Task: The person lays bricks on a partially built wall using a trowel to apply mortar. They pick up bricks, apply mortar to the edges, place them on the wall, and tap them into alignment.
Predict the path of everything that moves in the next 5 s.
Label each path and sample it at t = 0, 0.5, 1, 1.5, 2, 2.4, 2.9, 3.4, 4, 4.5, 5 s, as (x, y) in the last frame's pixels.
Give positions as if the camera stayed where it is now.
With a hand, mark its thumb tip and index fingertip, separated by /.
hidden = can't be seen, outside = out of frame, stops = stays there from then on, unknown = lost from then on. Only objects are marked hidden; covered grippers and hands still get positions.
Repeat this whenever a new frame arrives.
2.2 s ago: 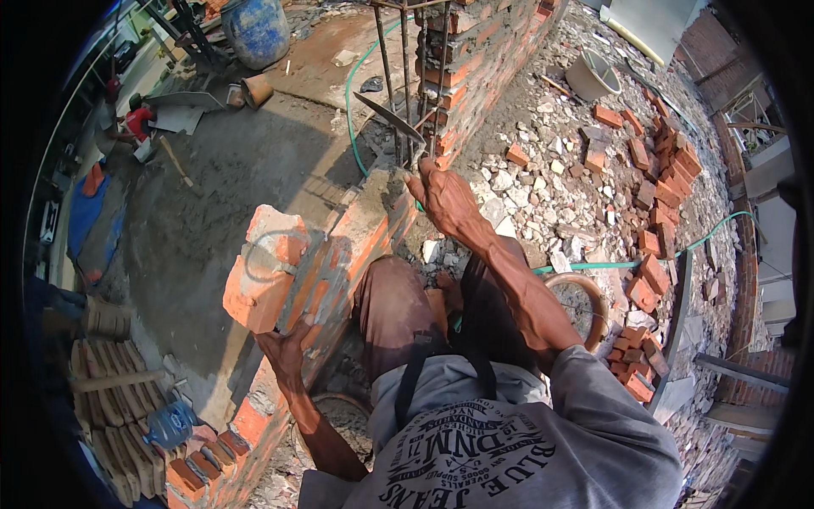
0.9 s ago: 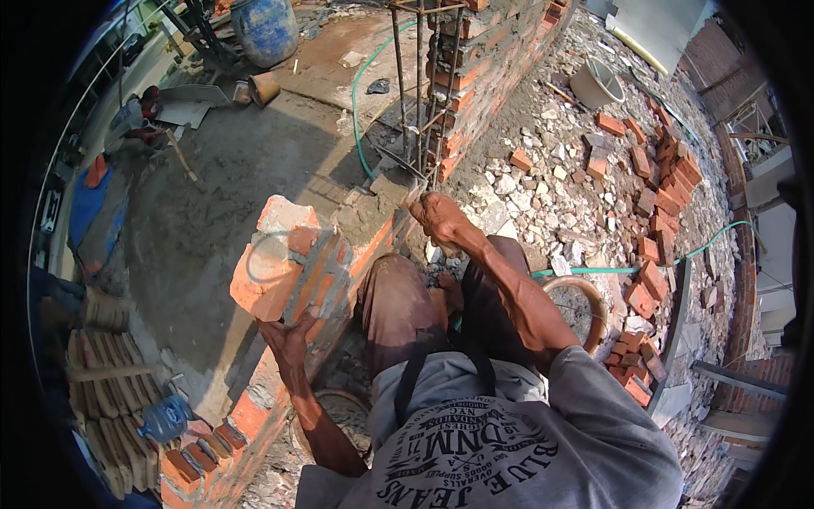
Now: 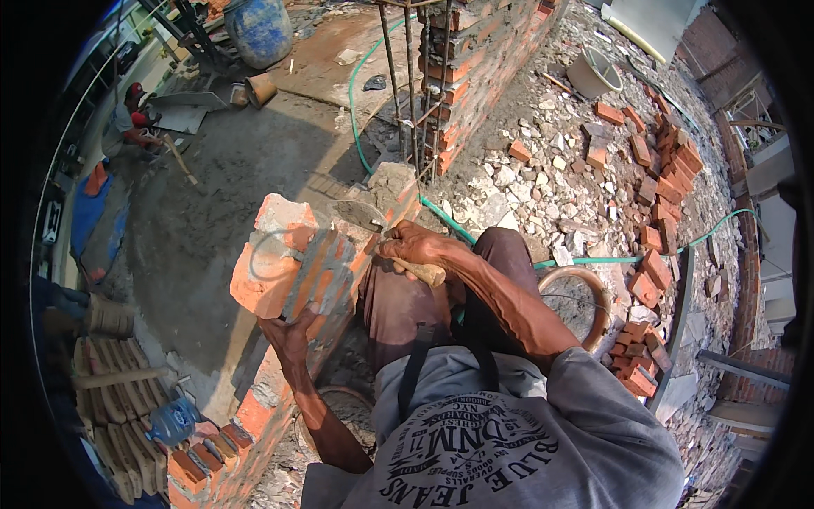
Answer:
steel trowel with wooden handle: (375, 224) (401, 190) (457, 190) (377, 238) (563, 242) (613, 334) (590, 335) (576, 362) (553, 341) (575, 336) (590, 344)
block of mortared red bricks: (290, 262) (291, 262) (288, 263) (290, 264) (288, 268) (277, 264) stops
left hand: (316, 307)/(271, 283) (314, 304)/(273, 280) (313, 307)/(270, 281) (310, 306)/(277, 282) (304, 306)/(264, 286) (290, 302)/(281, 296) (289, 301)/(280, 312) (290, 301)/(270, 331) stops
right hand: (379, 241)/(391, 250) (401, 221)/(419, 229) (454, 232)/(461, 237) (386, 265)/(397, 273) (564, 297)/(574, 289) (625, 356)/(629, 356) (591, 358)/(592, 362) (574, 376)/(580, 377) (566, 352)/(553, 366) (574, 365)/(580, 360) (581, 364)/(583, 372)

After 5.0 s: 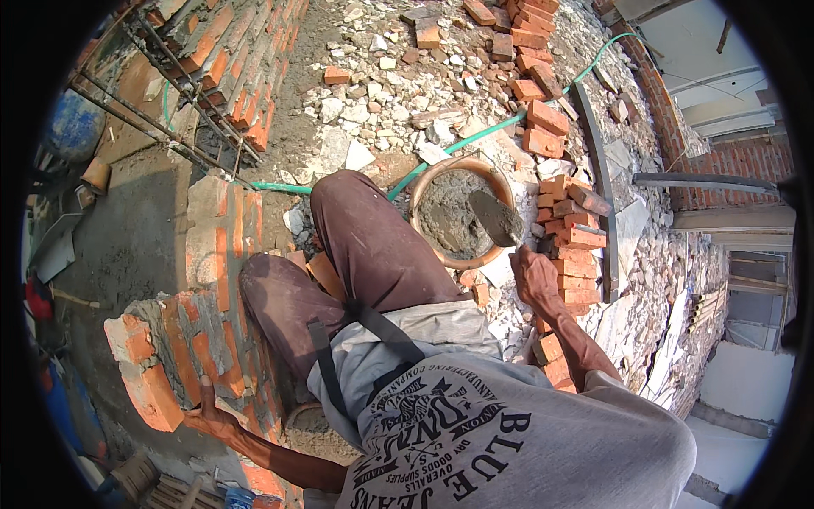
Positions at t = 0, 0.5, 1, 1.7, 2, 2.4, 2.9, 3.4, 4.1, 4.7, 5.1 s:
steel trowel with wooden handle: (506, 232) (459, 241) (394, 225) (194, 277) (220, 276) (221, 217) (215, 241) (222, 257) (187, 229) (184, 240) (238, 230)
left hand: (203, 377)/(206, 411) (198, 377)/(202, 413) (210, 377)/(180, 380) stops
right hand: (507, 257)/(515, 263) (472, 248)/(470, 263) (421, 246)/(427, 267) (223, 254)/(218, 282) (247, 264)/(255, 283) (266, 212)/(262, 203) (234, 216)/(241, 210) (257, 246)/(248, 231) (232, 195)/(219, 186) (234, 219)/(223, 209) (263, 243)/(264, 247)

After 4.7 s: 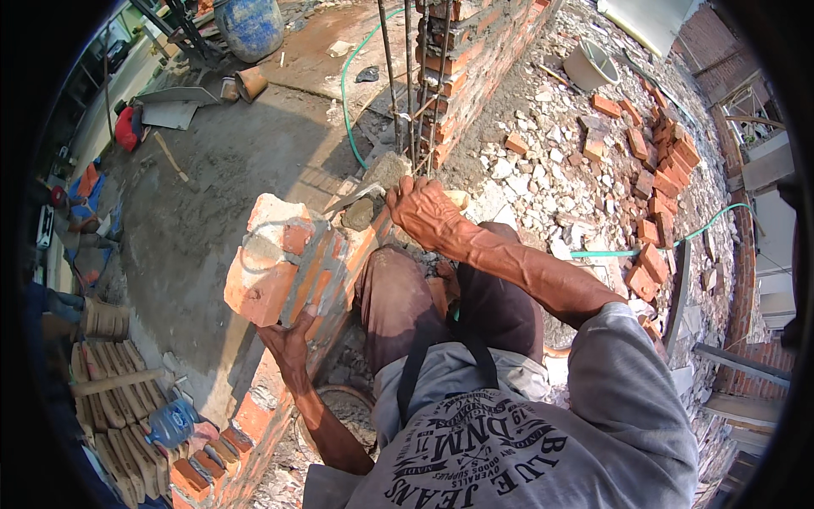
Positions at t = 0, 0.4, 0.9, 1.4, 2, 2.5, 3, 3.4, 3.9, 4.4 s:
steel trowel with wooden handle: (366, 192) (404, 218) (401, 232) (413, 195) (394, 230) (378, 265) (464, 236) (450, 237) (434, 239) (434, 239)
left hand: (313, 307)/(265, 286) (312, 309)/(267, 286) (314, 309)/(266, 286) (313, 308)/(262, 287) (313, 306)/(270, 286) (311, 307)/(264, 287) (318, 309)/(269, 284) (316, 310)/(273, 288) (331, 301)/(288, 283) (328, 299)/(279, 283)
right hand: (409, 207)/(408, 193) (414, 240)/(410, 244) (430, 257)/(438, 252) (430, 188)/(437, 193) (422, 254)/(428, 238) (408, 267)/(407, 260) (464, 268)/(472, 262) (347, 186)/(335, 197) (312, 181)/(302, 218) (312, 179)/(297, 211)

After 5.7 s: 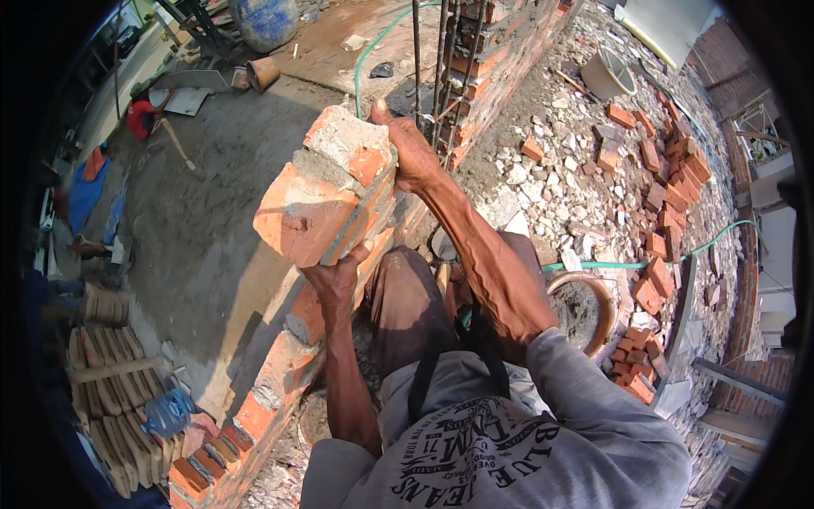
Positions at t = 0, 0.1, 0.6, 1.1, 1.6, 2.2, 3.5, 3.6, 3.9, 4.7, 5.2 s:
steel trowel with wooden handle: (444, 249) (444, 249) (444, 249) (444, 249) (444, 249) (444, 249) (444, 249) (444, 249) (444, 249) (447, 243) (412, 255)
block of mortared red bricks: (331, 191) (342, 173) (361, 157) (369, 147) (371, 147) (377, 144) (383, 143) stops
left hand: (366, 245)/(328, 219) (378, 233)/(346, 206) (392, 210)/(368, 184) (390, 205)/(343, 177) (393, 203)/(345, 181) (401, 199)/(351, 182) (403, 200)/(368, 176) (397, 201)/(366, 176) (370, 191)/(357, 170) (402, 203)/(345, 164) (396, 202)/(354, 171)
right hand: (383, 102)/(365, 144) (397, 89)/(371, 127) (408, 82)/(385, 113) (428, 80)/(397, 105) (438, 147)/(434, 146) (423, 167)/(424, 164) (427, 163)/(428, 159) (427, 163)/(429, 158) (435, 173)/(433, 170) (441, 259)/(447, 262) (417, 258)/(412, 265)

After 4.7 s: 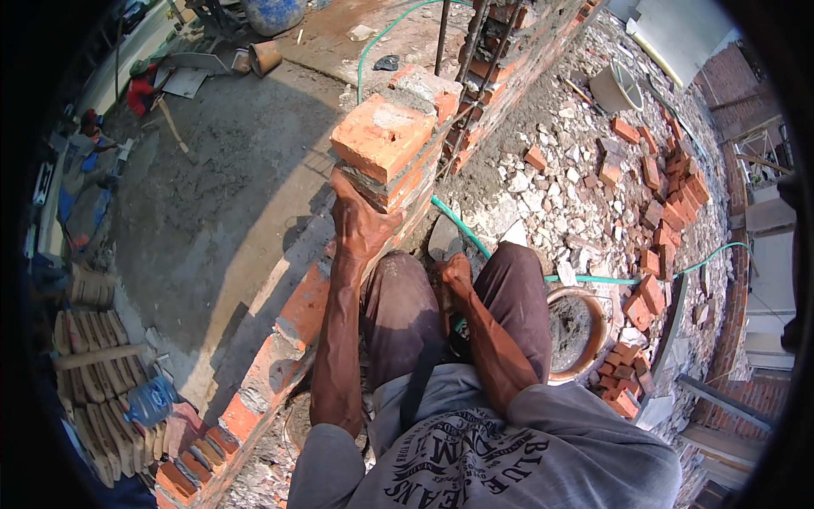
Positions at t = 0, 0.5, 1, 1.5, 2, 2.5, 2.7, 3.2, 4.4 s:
steel trowel with wooden handle: (444, 248) (412, 265) (414, 252) (413, 303) (389, 265) (537, 360) (547, 371) (611, 139) outside
block of mortared red bricks: (396, 140) (392, 141) (389, 137) (390, 137) (386, 136) (384, 138) (383, 137) (385, 140) (386, 153)
left hand: (406, 208)/(348, 163) (400, 208)/(357, 171) (390, 209)/(331, 162) (373, 203)/(356, 154) (371, 195)/(357, 156) (365, 193)/(358, 160) (369, 193)/(359, 165) (363, 140)/(356, 113) (382, 136)/(370, 113)
right hand: (435, 263)/(441, 266) (415, 265)/(409, 271) (417, 265)/(412, 268) (431, 331)/(434, 323) (411, 293)/(415, 294) (543, 385)/(540, 385) (557, 393)/(548, 399) (557, 222)/(570, 194) (417, 25)/(421, 19)

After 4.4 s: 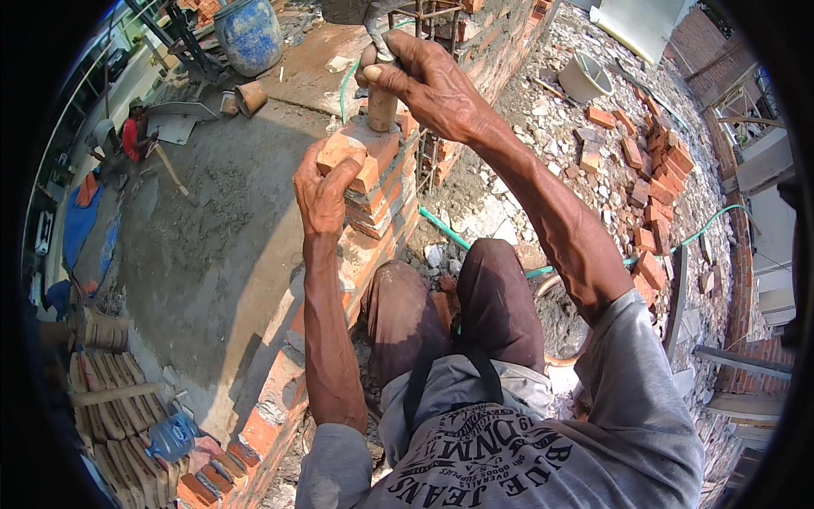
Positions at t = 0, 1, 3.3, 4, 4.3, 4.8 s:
steel trowel with wooden handle: (376, 28) (419, 39) (566, 335) (557, 348) (570, 337) (397, 176)
left hand: (356, 153)/(346, 137) (358, 156)/(344, 139) (328, 272)/(310, 271) stops
right hand: (365, 60)/(370, 54) (407, 59)/(410, 57) (574, 349)/(577, 352) (570, 358)/(566, 370) (582, 351)/(579, 371) (434, 210)/(409, 229)

